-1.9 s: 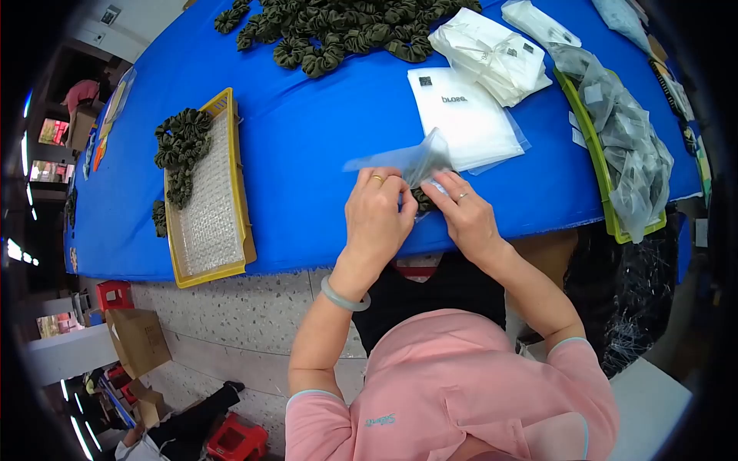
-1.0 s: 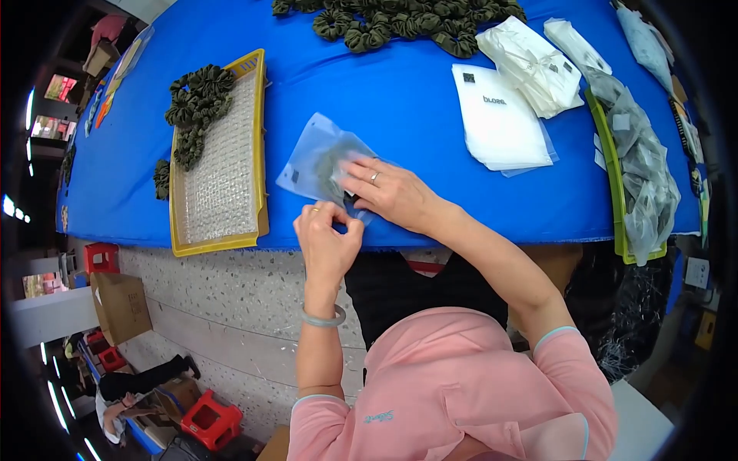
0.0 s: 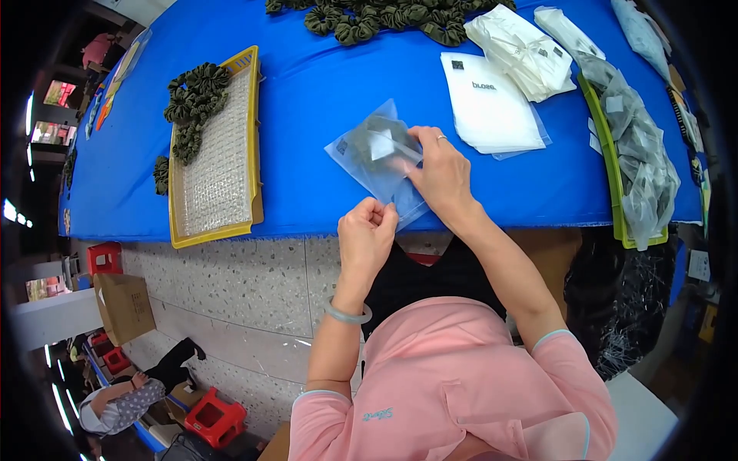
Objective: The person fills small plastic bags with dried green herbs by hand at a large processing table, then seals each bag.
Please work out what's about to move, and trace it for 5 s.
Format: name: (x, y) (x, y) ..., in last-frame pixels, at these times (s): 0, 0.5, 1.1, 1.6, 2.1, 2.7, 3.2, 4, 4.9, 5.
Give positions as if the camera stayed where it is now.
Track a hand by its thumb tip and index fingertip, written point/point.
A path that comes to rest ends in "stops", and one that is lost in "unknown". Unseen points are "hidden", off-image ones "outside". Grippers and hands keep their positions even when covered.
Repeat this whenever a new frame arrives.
frosted plastic bag: (378, 159) (383, 166) (379, 171) (407, 189) (407, 189) (407, 188) (409, 191) (707, 288) (690, 231) (698, 206)
dark green scrunchie set: (378, 144) (379, 158) (380, 162) (412, 173) (412, 173) (412, 186) (414, 189) (706, 288) (687, 231) (689, 190)
left hand: (390, 207)/(382, 219) (384, 220)/(393, 233) (383, 220)/(394, 232) (357, 235)/(367, 235) (369, 235)/(379, 197) (391, 226)/(391, 224) (378, 216)/(377, 233) (561, 235)/(569, 218) (584, 232)/(596, 207) (602, 257)/(627, 234)
right hand: (407, 162)/(414, 133) (407, 220)/(406, 217) (431, 215)/(437, 215) (685, 196)/(685, 191) (540, 223)/(537, 216) (449, 207)/(449, 208) (451, 202)/(456, 205) unknown

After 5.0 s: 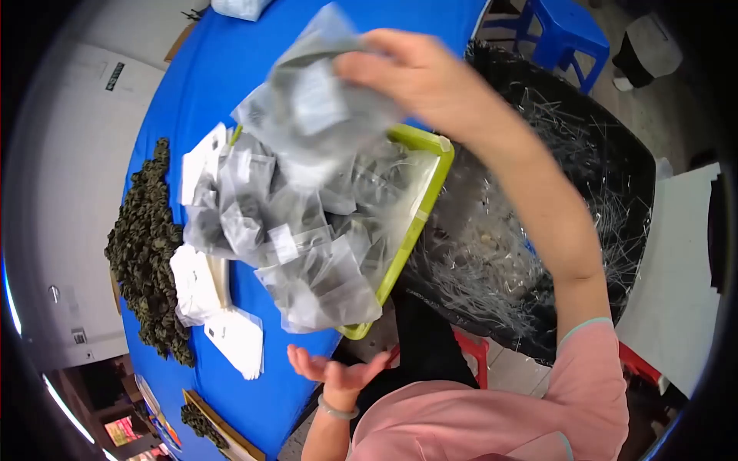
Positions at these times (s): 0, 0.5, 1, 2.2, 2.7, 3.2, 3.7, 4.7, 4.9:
frosted plastic bag: (317, 101) (299, 135) hidden hidden hidden hidden hidden hidden hidden
frosted bag of scrunchies: hidden hidden (537, 212) (496, 211) (484, 236) (351, 218) (241, 194) hidden hidden
lime green tray of filled bags: (329, 221) (317, 203) (298, 182) (298, 182) (298, 182) (298, 182) (298, 182) (276, 159) (264, 173)
left hand: (372, 347)/(326, 348) (369, 305)/(361, 294) (340, 284)/(317, 271) (448, 249)/(435, 217) (475, 273)/(467, 244) (344, 254)/(324, 225) (261, 226)/(229, 203) (270, 431)/(255, 427) (267, 437)/(256, 434)
right hand: (335, 67)/(344, 79) (459, 96)/(474, 115) (541, 207)/(539, 206) (532, 221)/(533, 215) (521, 239)/(517, 236) (606, 181)/(610, 176) (447, 217)/(448, 215) (308, 215)/(323, 178) (316, 219)/(338, 206)

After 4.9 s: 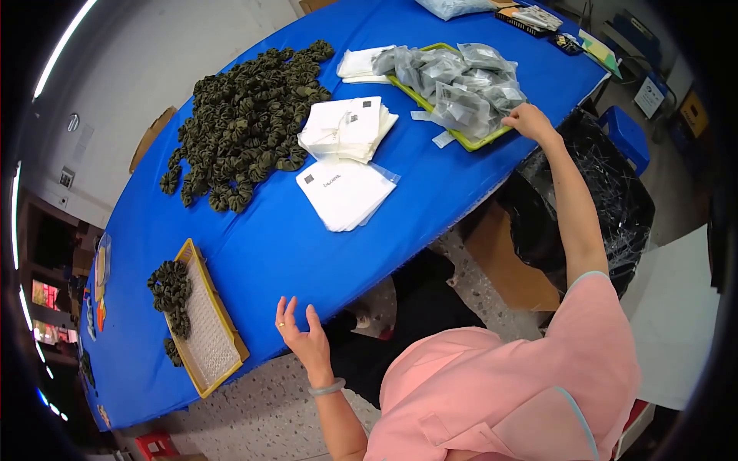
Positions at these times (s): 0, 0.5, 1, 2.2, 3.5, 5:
dark green scrunchie set: hidden hidden hidden hidden (284, 278) (300, 271)
left hand: (311, 309)/(297, 300) (326, 305)/(322, 298) (235, 320)/(231, 316) (308, 308)/(305, 302) (260, 295)/(259, 290) (282, 264)/(283, 258)
right hand: (506, 122)/(514, 126) (366, 240)/(369, 239) (328, 143)/(324, 143) (347, 267)/(345, 264) (294, 290)/(281, 281) (315, 280)/(299, 269)

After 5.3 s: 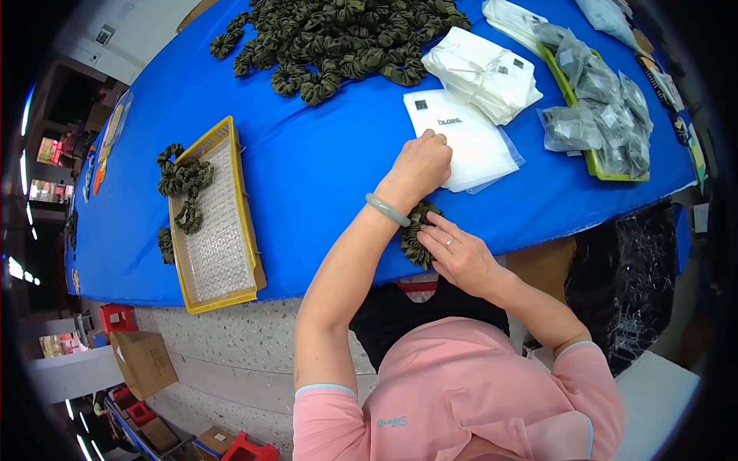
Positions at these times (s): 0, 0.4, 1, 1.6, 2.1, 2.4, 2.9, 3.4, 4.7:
dark green scrunchie set: (420, 234) (429, 236) (417, 232) (389, 222) (355, 202) (309, 208) (309, 196) (362, 218) (393, 224)
frosted plastic bag: (461, 141) (460, 140) (380, 202) (368, 188) (326, 176) (293, 203) (321, 206) (372, 228) (398, 240)
left hand: (443, 161)/(445, 153) (435, 138)/(434, 135) (382, 232)/(380, 228) (379, 227)/(378, 219) (351, 230)/(347, 230) (339, 248)/(332, 245) (316, 204)/(285, 192) (380, 266)/(383, 277) (373, 277)/(369, 275)
right hand: (435, 253)/(421, 235) (448, 258)/(434, 237) (438, 254)/(425, 227) (401, 231)/(380, 218) (369, 210)/(350, 195) (327, 215)/(307, 201) (363, 220)/(366, 221) (417, 226)/(417, 218) (629, 222)/(628, 209)

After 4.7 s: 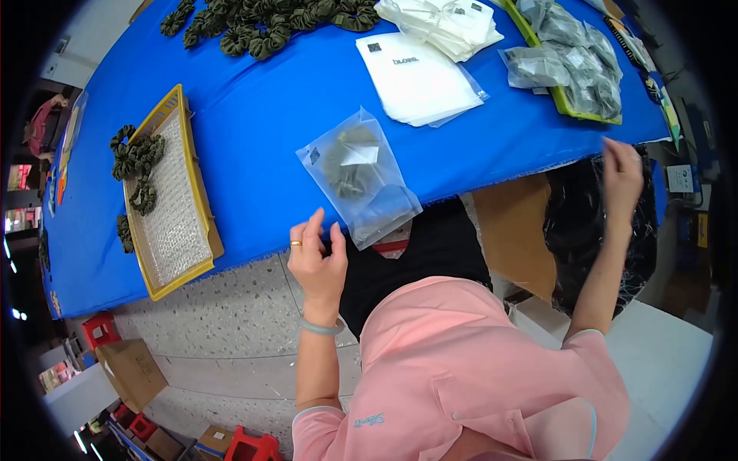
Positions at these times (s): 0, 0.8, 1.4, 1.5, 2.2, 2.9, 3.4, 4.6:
dark green scrunchie set: (351, 163) (365, 171) (415, 112) (470, 58) hidden hidden hidden hidden
frosted plastic bag: (359, 179) (364, 177) (413, 120) (469, 56) (519, 79) stops
large dark green scrunchie: hidden hidden hidden hidden hidden (133, 157) (146, 108) (276, 117)
large dark green scrunchie: hidden hidden hidden hidden hidden hidden (180, 134) (280, 175)
left hand: (335, 223)/(330, 221) (343, 210)/(345, 220) (346, 199)/(337, 193) (338, 200)/(330, 195) (155, 192)/(147, 194) (128, 146)/(121, 148) (151, 115)/(144, 101) (267, 160)/(267, 135)
right hand: (609, 153)/(606, 140) (406, 172)/(408, 175) (435, 119)/(427, 119) (498, 80)/(480, 77) (404, 101)/(396, 100) (398, 118)/(393, 118) (364, 122)/(358, 115) (384, 77)/(376, 73)

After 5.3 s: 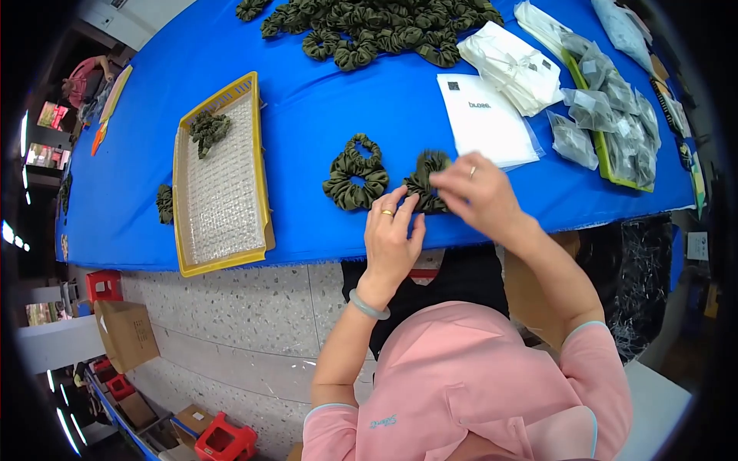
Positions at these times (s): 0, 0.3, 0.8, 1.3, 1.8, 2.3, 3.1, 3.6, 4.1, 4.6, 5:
frosted plastic bag: (572, 139) (572, 139) (572, 139) (579, 162) (584, 190) stops
frosted bag of scrunchies: (589, 109) (589, 109) (589, 109) (589, 109) (566, 138) stops
large dark green scrunchie: (429, 188) (431, 184) (437, 187) (437, 187) (437, 187) (437, 187) (437, 187) (437, 187) (431, 186) (435, 194) (518, 183)
small white label: hidden hidden hidden hidden hidden hidden hidden hidden (437, 185) (438, 186) (532, 176)
left hand: (417, 216)/(416, 197) (418, 172)/(418, 158) (421, 186)/(424, 175) (404, 207)/(409, 195) stops
right hand: (443, 191)/(437, 180) (443, 209)/(436, 191) (496, 109)/(494, 105) (569, 151)/(573, 149) (559, 114)/(565, 120) (587, 118)/(588, 123) (593, 156)/(590, 152) (593, 152)/(589, 144) (449, 195)/(439, 178) (452, 205)/(444, 183) (534, 207)/(534, 180)

